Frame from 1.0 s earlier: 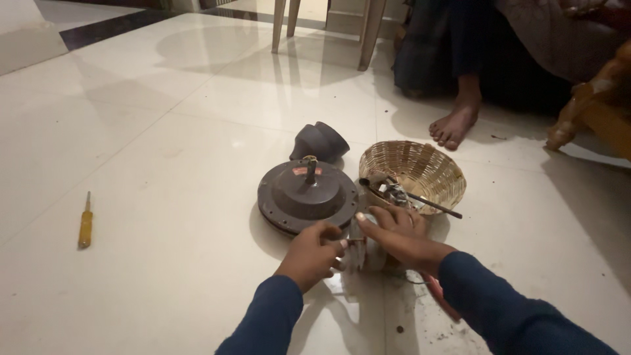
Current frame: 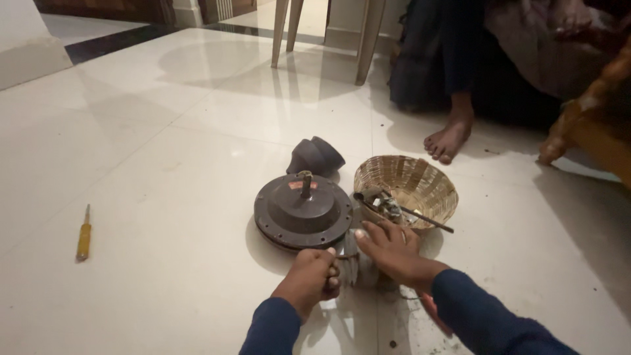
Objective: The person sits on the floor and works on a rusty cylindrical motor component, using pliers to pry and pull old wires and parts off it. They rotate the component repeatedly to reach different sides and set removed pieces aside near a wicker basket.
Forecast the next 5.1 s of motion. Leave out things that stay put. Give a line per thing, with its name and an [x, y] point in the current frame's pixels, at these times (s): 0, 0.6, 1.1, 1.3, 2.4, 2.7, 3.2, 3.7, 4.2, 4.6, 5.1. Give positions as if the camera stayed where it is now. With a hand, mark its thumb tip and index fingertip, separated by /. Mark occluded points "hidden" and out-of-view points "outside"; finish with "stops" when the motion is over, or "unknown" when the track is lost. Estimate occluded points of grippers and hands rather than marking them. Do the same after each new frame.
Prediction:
rusty cylindrical motor: [367, 262] [370, 264] [371, 259] [372, 257] [375, 263] [376, 263] [376, 263] [374, 263] [371, 263] [378, 268] [377, 275]
long rusty bolt: hidden [342, 257] [341, 254] [341, 254] [342, 258] [338, 258] [330, 255] [335, 321] [373, 342] stops
left hand: [334, 251]/[333, 267] [328, 246]/[329, 264] [335, 239]/[336, 248] [343, 240]/[349, 248] [333, 248]/[336, 252] [321, 246]/[324, 261] [302, 241]/[305, 251] [306, 312]/[308, 322] [327, 290]/[311, 296] [320, 218]/[322, 244] [371, 284]/[344, 242]
right hand: [361, 244]/[363, 229] [356, 241]/[362, 224] [353, 239]/[367, 219] [351, 238]/[364, 211] [351, 247]/[363, 214] [350, 251]/[362, 217] [351, 250]/[360, 219] [352, 254]/[361, 222] [350, 255]/[359, 223] [365, 243]/[356, 231] [387, 263]/[368, 255]

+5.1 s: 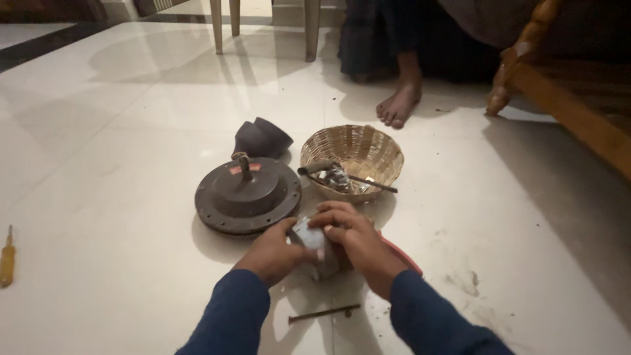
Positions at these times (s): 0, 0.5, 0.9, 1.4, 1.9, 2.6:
rusty cylindrical motor: [325, 247] [328, 244] [327, 241] [319, 245] [305, 246] [307, 251]
red-handled pliers: [390, 247] [390, 247] [390, 247] [390, 247] [390, 247] [378, 244]
left hand: [320, 256]/[295, 219] [318, 269]/[304, 226] [321, 274]/[305, 220] [289, 271]/[301, 216] [277, 268]/[284, 220] [313, 286]/[294, 227]
right hand: [330, 233]/[312, 228] [347, 236]/[334, 233] [355, 225]/[343, 230] [365, 248]/[365, 252] [351, 240]/[344, 243] [359, 253]/[380, 237]

